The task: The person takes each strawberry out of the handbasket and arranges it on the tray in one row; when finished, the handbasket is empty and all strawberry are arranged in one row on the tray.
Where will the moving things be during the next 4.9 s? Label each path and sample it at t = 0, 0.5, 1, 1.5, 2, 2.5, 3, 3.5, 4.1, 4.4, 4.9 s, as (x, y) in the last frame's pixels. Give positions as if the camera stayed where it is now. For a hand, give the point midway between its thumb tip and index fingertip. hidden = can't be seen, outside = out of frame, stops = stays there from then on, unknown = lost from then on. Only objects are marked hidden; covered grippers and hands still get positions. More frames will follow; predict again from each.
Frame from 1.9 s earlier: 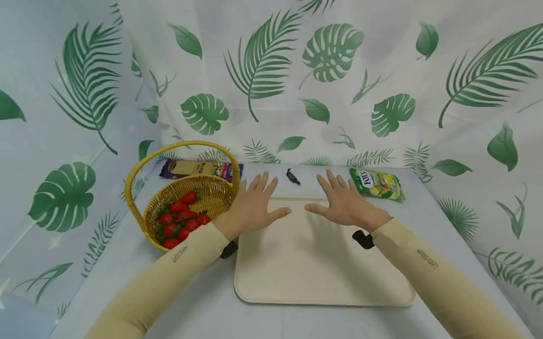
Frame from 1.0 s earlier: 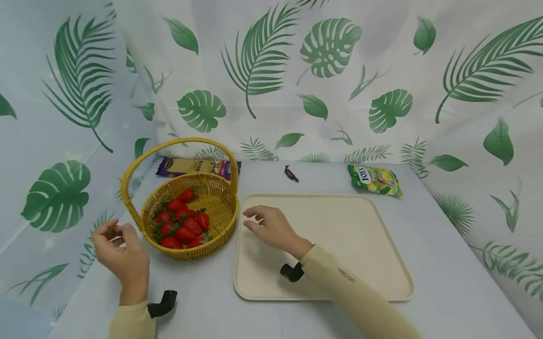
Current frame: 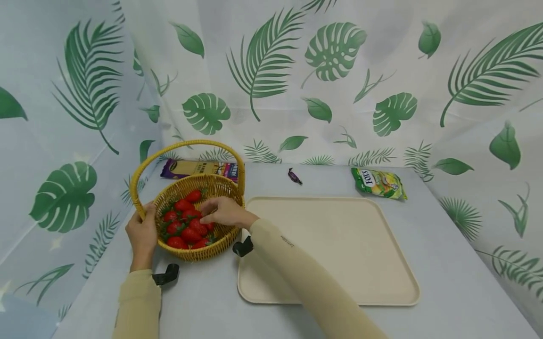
red strawberry: (201, 244) (201, 244) (200, 244) (200, 243) (211, 222) (236, 217) (261, 211) (264, 220) (257, 225) (255, 225) (250, 226)
right hand: (209, 216) (209, 240) (210, 244) (210, 243) (215, 223) (248, 213) (273, 207) (276, 208) (265, 218) (265, 220) (262, 223)

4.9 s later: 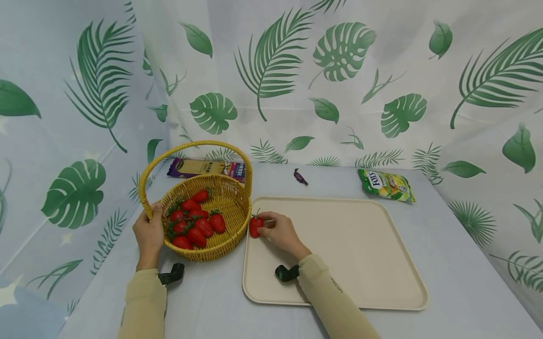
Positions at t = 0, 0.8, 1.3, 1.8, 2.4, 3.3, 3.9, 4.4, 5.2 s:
red strawberry: (217, 222) (217, 222) (217, 222) (217, 222) (217, 223) (214, 219) (224, 210) (257, 217) (271, 226)
right hand: (267, 224) (272, 205) (227, 205) (221, 213) (222, 219) (220, 223) (231, 206) (265, 212) (278, 223)

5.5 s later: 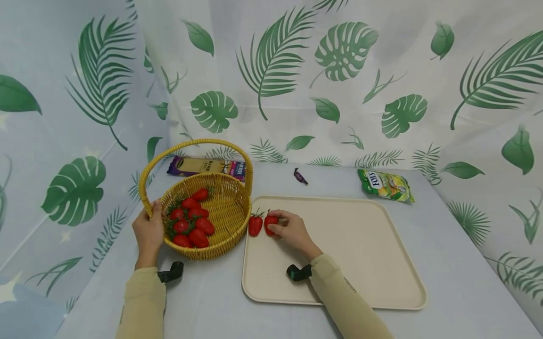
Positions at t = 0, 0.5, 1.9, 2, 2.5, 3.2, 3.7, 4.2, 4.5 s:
right hand: (278, 221) (278, 221) (283, 218) (285, 215) (263, 204) (213, 220) (211, 233) (207, 239) (209, 243)

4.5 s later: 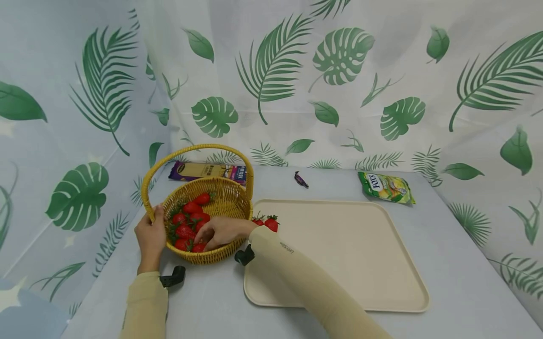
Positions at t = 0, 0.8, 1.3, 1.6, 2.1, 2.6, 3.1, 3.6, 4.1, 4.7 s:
red strawberry: (199, 246) (201, 245) (206, 235) (220, 225) (250, 223) (282, 216) (293, 221) (289, 226) (287, 227) (285, 227)
right hand: (210, 247) (208, 244) (208, 221) (223, 211) (256, 216) (288, 208) (299, 215) (296, 221) stops

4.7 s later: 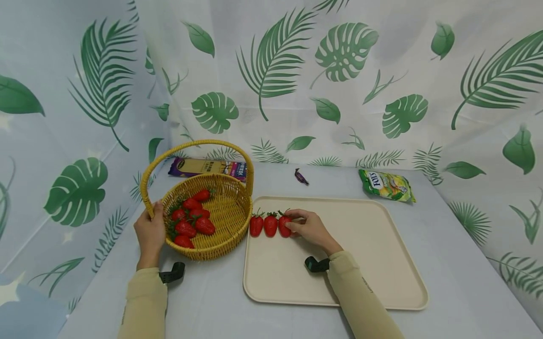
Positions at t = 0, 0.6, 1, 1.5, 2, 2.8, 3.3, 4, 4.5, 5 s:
red strawberry: (204, 225) (204, 225) (204, 225) (204, 225) (204, 225) (204, 225) (204, 238) (201, 242) (203, 237) (207, 228)
right hand: (294, 220) (301, 212) (301, 200) (250, 205) (218, 212) (210, 223) (208, 235) (209, 243) (209, 236) (212, 224)

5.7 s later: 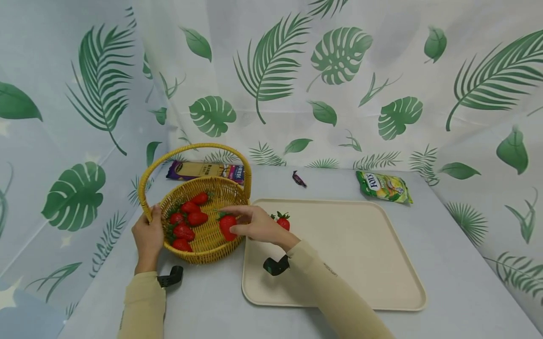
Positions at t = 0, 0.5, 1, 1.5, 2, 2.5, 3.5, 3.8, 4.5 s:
red strawberry: (228, 226) (253, 224) (281, 221) (304, 216) (309, 221) (300, 228) stops
right hand: (234, 219) (261, 219) (290, 216) (313, 210) (318, 216) (311, 222) (308, 223) (309, 223) (296, 202)

